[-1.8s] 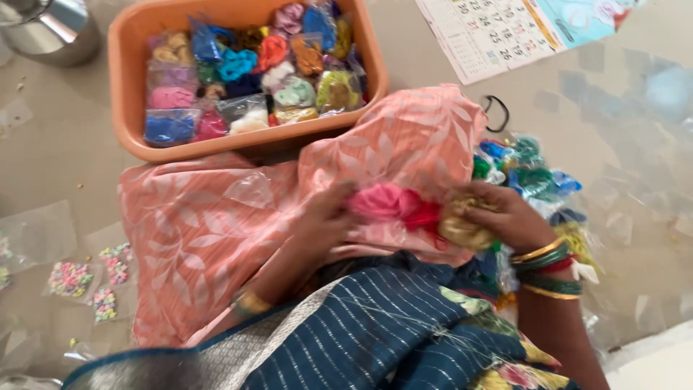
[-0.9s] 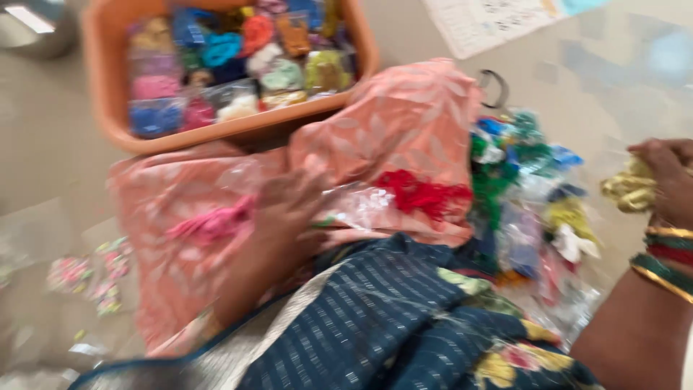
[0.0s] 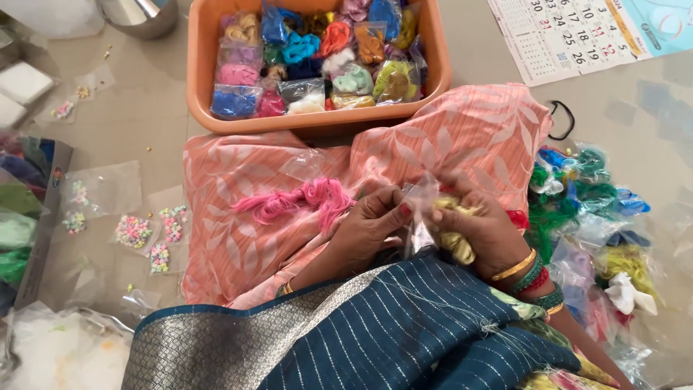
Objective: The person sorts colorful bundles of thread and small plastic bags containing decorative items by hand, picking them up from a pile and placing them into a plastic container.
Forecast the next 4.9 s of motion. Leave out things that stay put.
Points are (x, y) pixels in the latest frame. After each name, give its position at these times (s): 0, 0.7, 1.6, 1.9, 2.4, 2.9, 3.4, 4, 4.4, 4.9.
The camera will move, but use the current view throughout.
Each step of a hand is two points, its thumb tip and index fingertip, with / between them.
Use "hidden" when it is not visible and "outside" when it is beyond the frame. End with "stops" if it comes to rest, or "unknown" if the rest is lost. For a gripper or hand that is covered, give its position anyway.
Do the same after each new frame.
golden thread bundle: (457, 227) (450, 222) (429, 234) (433, 234) (435, 229) (481, 248) (446, 224) (442, 219) (432, 236) (439, 236)
small clear plastic bag: (420, 211) (412, 206) (396, 206) (397, 222) (397, 202) (401, 208) (407, 206) (405, 202) (408, 207) (410, 209)
left hand: (404, 205)/(405, 212) (393, 201)/(392, 215) (388, 198)/(384, 203) (410, 216)/(413, 216) (380, 198)/(375, 204) (375, 195)/(376, 210) (392, 202)/(391, 210) (400, 217)/(397, 225) (406, 223)/(411, 231) (401, 217)/(402, 228)
right hand: (439, 212)/(428, 179) (444, 205)/(444, 190) (420, 233)/(415, 183) (416, 221)/(409, 211) (444, 218)/(436, 205) (472, 258)/(463, 246) (446, 236)/(430, 211) (417, 223)/(414, 211) (420, 239)/(419, 220) (434, 239)/(418, 213)

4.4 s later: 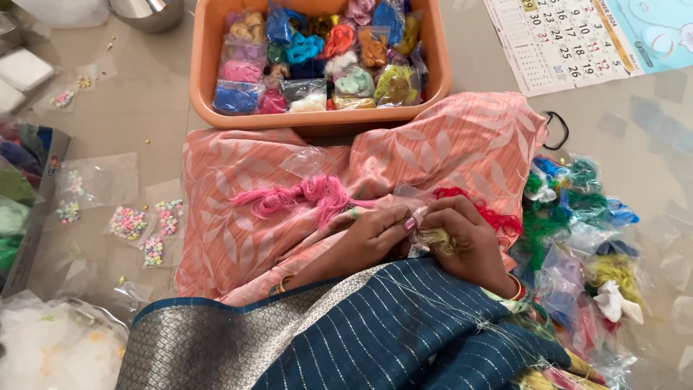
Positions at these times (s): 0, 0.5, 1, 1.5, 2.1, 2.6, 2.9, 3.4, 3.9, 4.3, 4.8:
golden thread bundle: (436, 237) (445, 237) (446, 247) (447, 258) (438, 223) (424, 220) (414, 225) (416, 240) (433, 213) (431, 234) (435, 222)
small clear plastic bag: (414, 208) (416, 210) (414, 214) (402, 230) (402, 230) (405, 216) (408, 211) (407, 210) (406, 208) (407, 215) (407, 205)
left hand: (411, 224)/(415, 232) (407, 218)/(406, 229) (407, 223)/(398, 223) (417, 273)/(420, 193) (418, 256)/(422, 204) (420, 254)/(421, 201) (425, 252)/(427, 194) (434, 255)/(423, 192) (406, 226)/(395, 211) (401, 226)/(400, 220) (413, 235)/(399, 216)
right hand: (425, 240)/(424, 221) (439, 240)/(425, 214) (447, 269)/(425, 257) (434, 259)/(421, 240) (455, 244)/(447, 212) (435, 238)/(435, 210) (428, 251)/(407, 233) (415, 243)/(405, 233) (444, 231)/(448, 219) (429, 247)/(435, 216) (432, 228)/(443, 212)

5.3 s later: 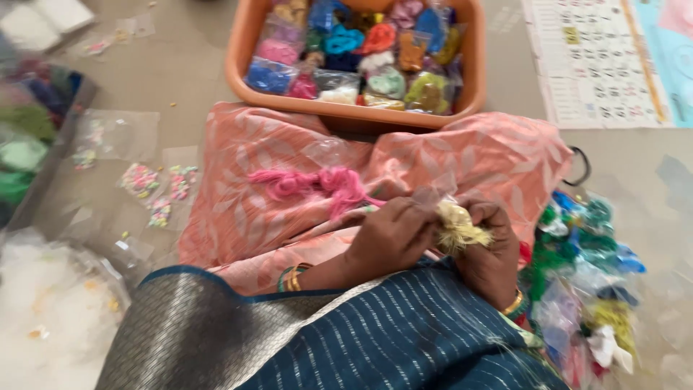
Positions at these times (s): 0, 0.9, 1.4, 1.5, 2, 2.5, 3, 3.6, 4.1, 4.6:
golden thread bundle: (459, 227) (453, 217) (440, 199) (435, 201) (433, 228) (438, 208) (434, 214) (448, 204) (436, 211) (427, 219)
small clear plastic bag: (435, 206) (424, 205) (426, 221) (425, 226) (423, 228) (418, 221) (424, 220) (431, 218) (424, 208) (416, 215)
left hand: (434, 227)/(433, 215) (440, 241)/(437, 228) (429, 224)/(429, 222) (426, 221)/(433, 218) (418, 214)/(417, 214) (426, 230)/(429, 196) (430, 234)/(423, 194) (417, 218)/(418, 207) (417, 205)/(419, 194) (433, 229)/(420, 185)
right hand: (460, 237)/(472, 219) (443, 225)/(449, 214) (445, 222)/(448, 209) (439, 227)/(441, 205) (433, 234)/(424, 222) (443, 233)/(434, 223) (439, 232)/(427, 221) (466, 215)/(450, 208) (446, 227)/(451, 208) (438, 226)/(441, 206)

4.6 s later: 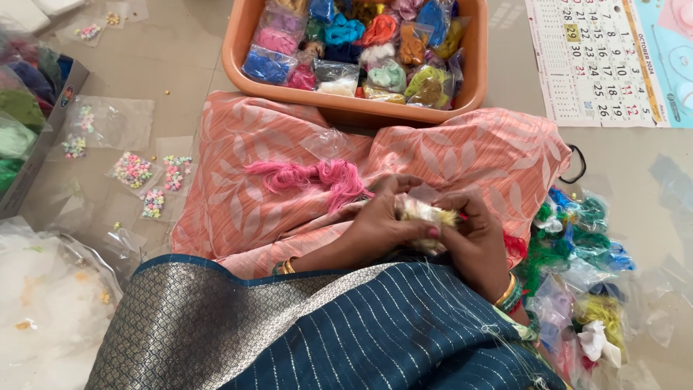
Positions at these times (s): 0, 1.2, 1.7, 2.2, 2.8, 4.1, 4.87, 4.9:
golden thread bundle: (428, 219) (571, 227) (621, 277) (528, 245) hidden (529, 225) stops
small clear plastic bag: (417, 214) (390, 176) stops
bag of pale green thread: hidden hidden hidden hidden hidden (546, 228) (606, 222) (599, 215)
tangled lime and multicolored thread clump: (550, 246) (550, 246) (550, 246) (642, 226) (616, 231) (660, 275) (640, 260) (640, 260)
left hand: (434, 229)/(421, 183) (219, 163)/(213, 167) unknown
right hand: (439, 226)/(442, 206) (588, 225)/(572, 216) (604, 270)/(608, 270) (530, 249)/(536, 242) (593, 274)/(594, 270) (577, 231)/(581, 211) (616, 236)/(618, 231) (610, 231)/(605, 224)

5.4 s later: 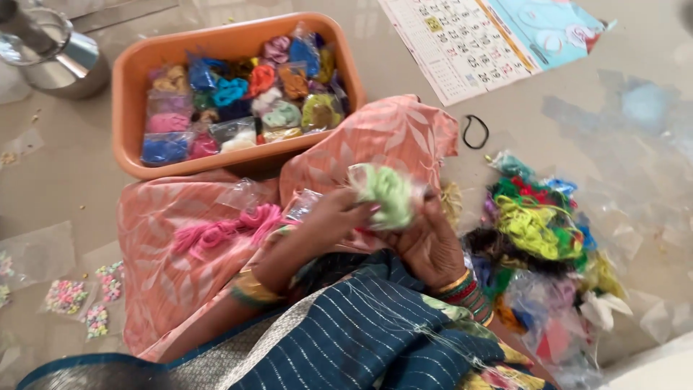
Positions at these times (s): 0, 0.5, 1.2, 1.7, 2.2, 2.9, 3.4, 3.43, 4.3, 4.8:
red thread bundle: (397, 214) (397, 214) (397, 214) (397, 214) (397, 214) (397, 214) (442, 260) (457, 262) (531, 255) (531, 255)
bag of pale green thread: (384, 196) (207, 90) (239, 98) stops
bag of teal thread: (511, 166) (511, 166) (511, 166) (498, 163) (426, 178) (345, 204) (288, 107) (290, 100) (300, 74) (300, 74)
tangled lime and multicolored thread clump: (533, 224) (533, 224) (533, 224) (533, 224) (533, 224) (533, 224) (533, 224) (533, 224) (511, 176) (435, 217)
left hand: (376, 209)/(375, 212) (184, 101)/(181, 90) (228, 96)/(197, 67) (254, 177)/(253, 165) (379, 214)/(395, 193) (331, 212)/(336, 199) (278, 118)/(282, 120) (278, 108)/(280, 107) (204, 221)/(180, 193) (216, 223)/(204, 210)
right hand: (422, 204)/(405, 186) (529, 188)/(537, 181) (539, 198)/(539, 193) (502, 173)/(512, 161) (446, 197)/(447, 189) (407, 207)/(409, 185) (465, 263)/(455, 247) (479, 265)/(467, 247) (539, 198)/(551, 190) (481, 232)/(489, 226)

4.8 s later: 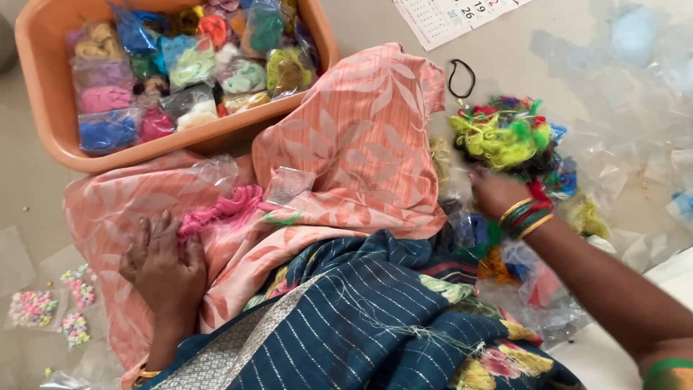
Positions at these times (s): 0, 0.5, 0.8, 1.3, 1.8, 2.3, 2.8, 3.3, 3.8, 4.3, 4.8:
blue thread bundle: (469, 227) (513, 165) (448, 176) (353, 210) (408, 212) (322, 242) (343, 249) (348, 251) (333, 232) (332, 240) (326, 244)
left hand: (194, 237)/(178, 224) (191, 230)/(184, 218) (319, 229)/(307, 176) (302, 210)/(302, 205) (320, 222)/(312, 215) (316, 234)/(326, 200) (374, 275)/(365, 267) (362, 265)/(358, 259) (346, 224)/(355, 225) (345, 243)/(334, 207) (337, 238)/(336, 220)
right hand: (478, 197)/(486, 190) (527, 155)/(517, 149) (495, 154)/(478, 143) (414, 221)/(398, 204) (510, 198)/(493, 215) (389, 263)/(365, 245) (358, 234)/(335, 205) (362, 218)/(341, 204) (342, 251)/(340, 196) (360, 233)/(342, 214) (360, 236)/(354, 214)

